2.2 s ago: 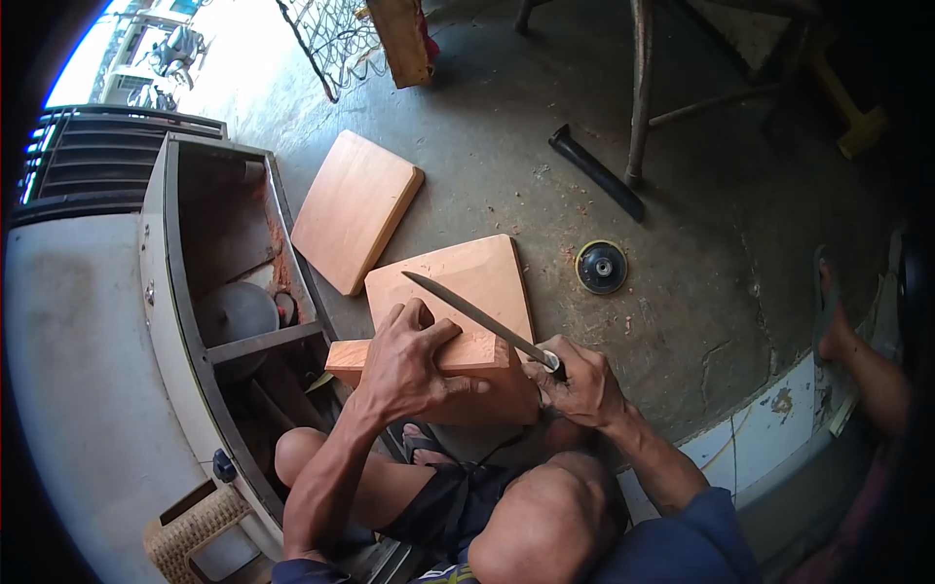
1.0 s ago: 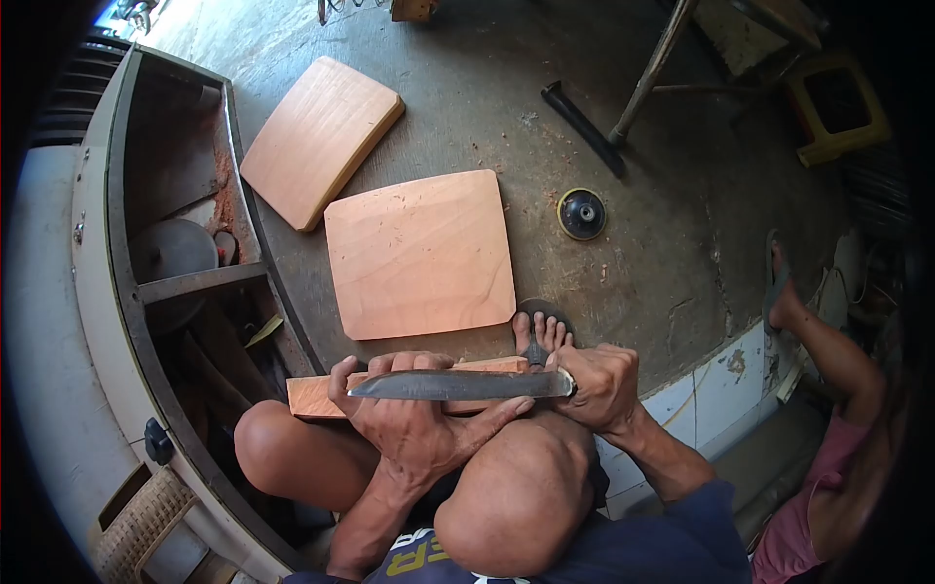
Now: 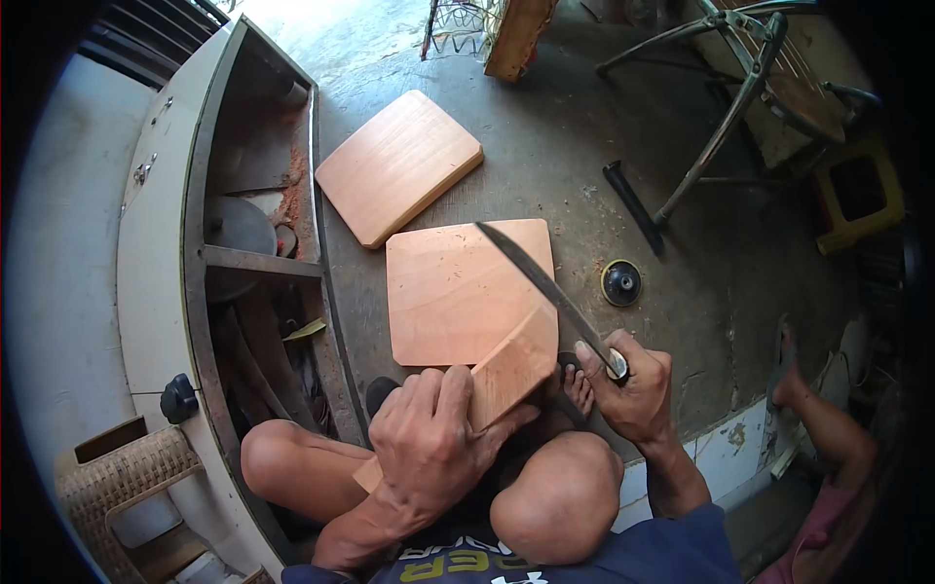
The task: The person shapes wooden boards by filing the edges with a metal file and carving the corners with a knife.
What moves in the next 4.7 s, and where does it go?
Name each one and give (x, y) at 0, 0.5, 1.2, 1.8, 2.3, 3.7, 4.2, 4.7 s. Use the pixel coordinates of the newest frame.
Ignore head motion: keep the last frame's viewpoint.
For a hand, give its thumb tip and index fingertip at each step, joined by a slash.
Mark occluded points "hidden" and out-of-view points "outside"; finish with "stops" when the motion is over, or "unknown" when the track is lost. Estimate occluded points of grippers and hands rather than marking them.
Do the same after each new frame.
long knife with black handle: (562, 304) (505, 384) (537, 363) (503, 376) (561, 300) (487, 370) stops
reddish wooden cutting board: (470, 397) (481, 414) (491, 400) (492, 392) (497, 390) (507, 389) (505, 398) (512, 399)
left hand: (526, 415)/(472, 387) (562, 426)/(505, 410) (553, 417)/(506, 379) (542, 413)/(500, 383) (525, 413)/(484, 379) (540, 407)/(493, 378) (507, 450)/(462, 419) (541, 414)/(490, 372)
right hand: (578, 361)/(597, 365) (590, 373)/(621, 386) (618, 351)/(630, 349) (579, 371)/(605, 355) (620, 350)/(642, 350) (577, 369)/(598, 359) (680, 308)/(692, 310) (577, 366)/(596, 356)

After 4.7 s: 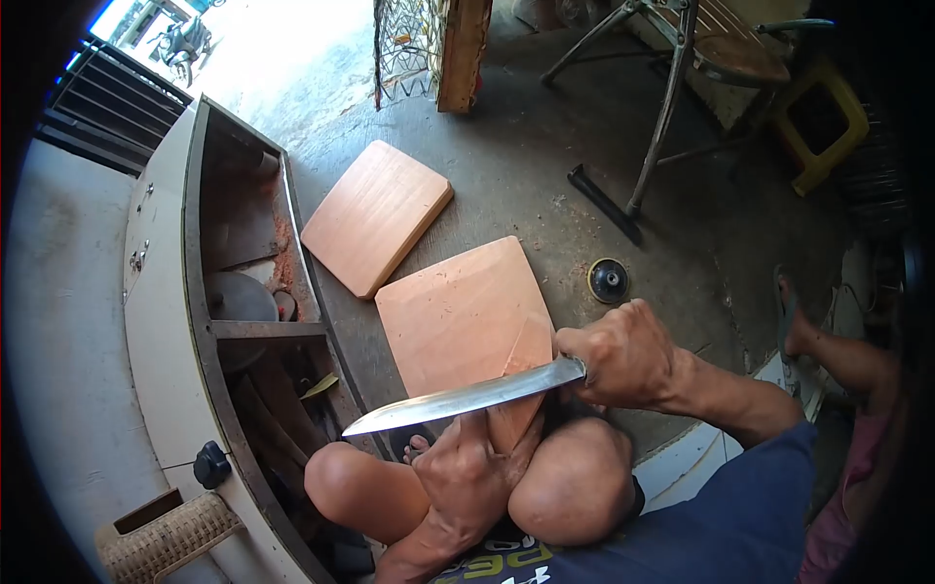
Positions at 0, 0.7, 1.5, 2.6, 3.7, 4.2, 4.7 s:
long knife with black handle: (485, 393) (481, 343) (464, 319) (577, 285) (505, 304) (580, 254) (538, 238)
reddish wooden cutting board: (511, 409) (498, 369) (515, 351) (529, 356) (523, 339) (533, 339) (478, 315)
left hand: (541, 418)/(487, 389) (510, 372)/(460, 349) (537, 353)/(486, 333) (543, 378)/(488, 332) (534, 349)/(482, 303) (533, 358)/(480, 309) (458, 238)/(454, 212)
right hand: (567, 368)/(583, 354) (552, 342)/(567, 345) (536, 322)/(554, 326) (602, 331)/(614, 340) (567, 305)/(579, 311) (604, 291)/(614, 305) (533, 293)/(539, 287)

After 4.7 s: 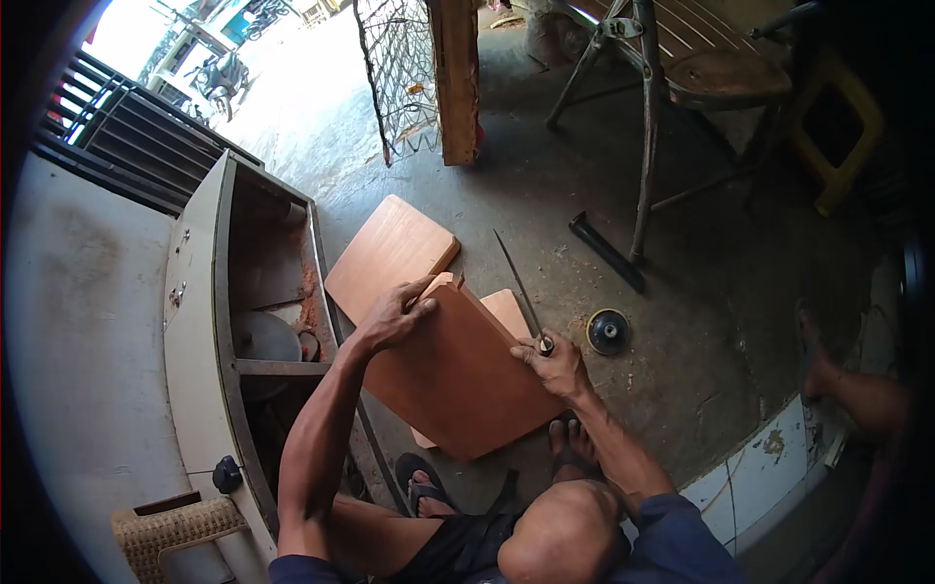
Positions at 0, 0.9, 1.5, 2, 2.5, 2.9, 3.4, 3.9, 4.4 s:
long knife with black handle: (523, 296) (594, 324) (580, 320) (576, 317) (574, 320) (577, 323) (574, 371) (560, 382) (560, 384)
reddish wooden cutting board: (459, 371) (469, 401) stops
left hand: (436, 302)/(438, 276) (522, 354)/(521, 339) stops
right hand: (513, 351)/(525, 343) (564, 354)/(561, 356) (550, 356)/(550, 354) (548, 355)/(549, 352) (549, 355)/(549, 355) (552, 356)/(553, 356) (570, 384)/(581, 393) (573, 404)/(583, 403) (574, 407)/(584, 406)

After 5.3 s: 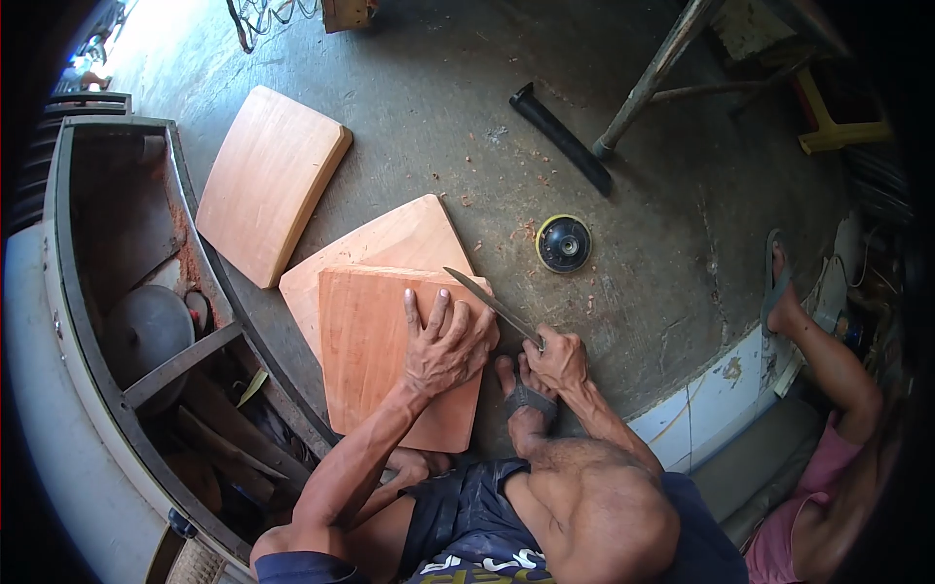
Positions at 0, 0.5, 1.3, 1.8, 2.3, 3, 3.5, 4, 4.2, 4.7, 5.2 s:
long knife with black handle: (500, 311) (498, 311) (455, 252) (523, 219) (534, 213) stops
reddish wooden cutting board: (402, 355) (401, 354) (413, 361) (416, 361) (409, 368) stops
left hand: (482, 342)/(490, 312) (481, 345)/(488, 312) (484, 336)/(488, 297) (479, 335)/(487, 298) (474, 328)/(471, 292) (471, 323)/(461, 292) (472, 325)/(462, 294) (472, 325)/(464, 294) (475, 328)/(472, 295) stops
right hand: (524, 342)/(538, 342) (524, 339)/(538, 337) (500, 282)/(507, 285) (536, 267)/(553, 253) (492, 241)/(489, 228) (484, 269)/(478, 266) (483, 271)/(480, 267) (481, 278)/(480, 273) (487, 277)/(482, 272) (489, 282)/(484, 277) (487, 280)/(485, 279)

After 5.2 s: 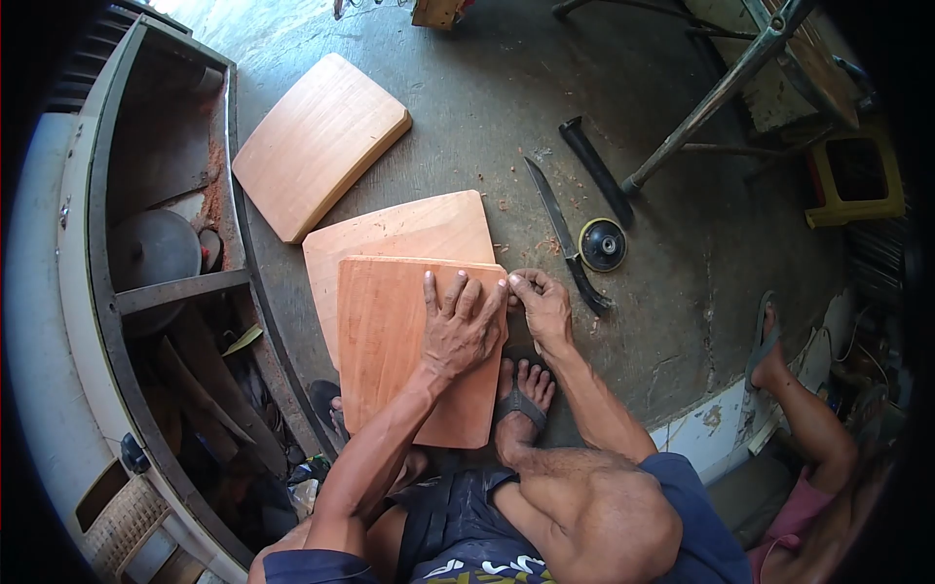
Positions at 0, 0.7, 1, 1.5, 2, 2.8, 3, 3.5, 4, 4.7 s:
long knife with black handle: (561, 231) (561, 231) (561, 231) (561, 231) (561, 224) (505, 287) (506, 289) (485, 276) (477, 269) (477, 270)
right hand: (511, 278)/(508, 277) (518, 275)/(515, 273) (515, 278)/(513, 276) (523, 293)/(513, 280) (557, 277)/(560, 257) (538, 329)/(550, 322) (543, 329)/(554, 322) (522, 311)/(537, 304) (517, 313)/(532, 310) (517, 301)/(531, 296)

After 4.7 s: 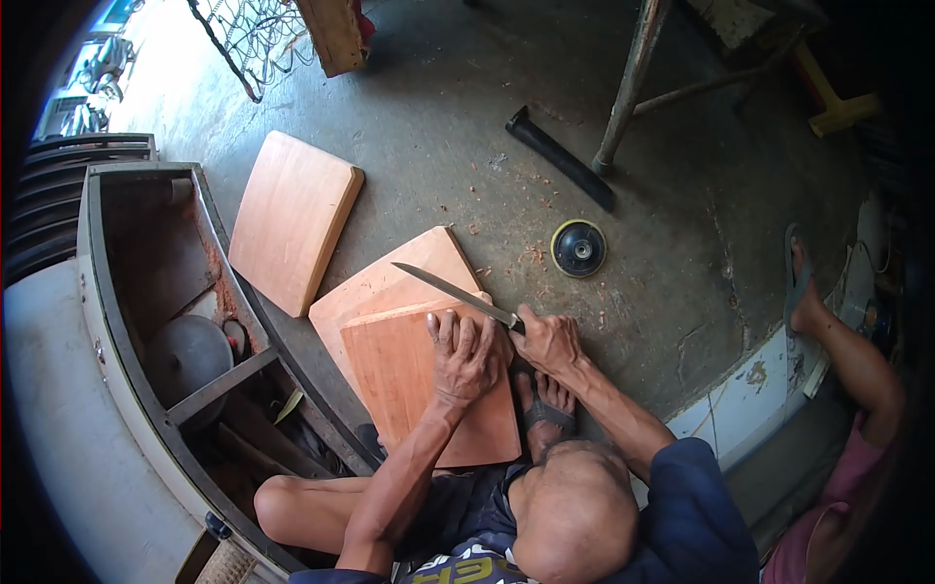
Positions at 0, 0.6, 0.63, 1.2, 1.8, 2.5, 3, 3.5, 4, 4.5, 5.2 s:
long knife with black handle: (467, 298) (460, 293) (456, 291) (460, 289) (469, 294) (478, 305) (481, 307) (489, 307) (474, 289) (494, 315) (494, 321)
reddish wooden cutting board: (430, 384) (431, 385) (433, 383) (432, 381) (431, 383) (429, 379) (431, 376) (429, 372) (429, 368) (429, 368) (433, 362)
right hand: (509, 323)/(521, 315) (508, 323)/(522, 317) (507, 323)/(521, 317) (508, 327)/(522, 319) (511, 328)/(526, 321) (518, 344)/(531, 334) (525, 343)/(539, 333) (521, 348)/(533, 338) (509, 329)/(520, 324) (523, 358)/(533, 344) (524, 360)/(535, 349)

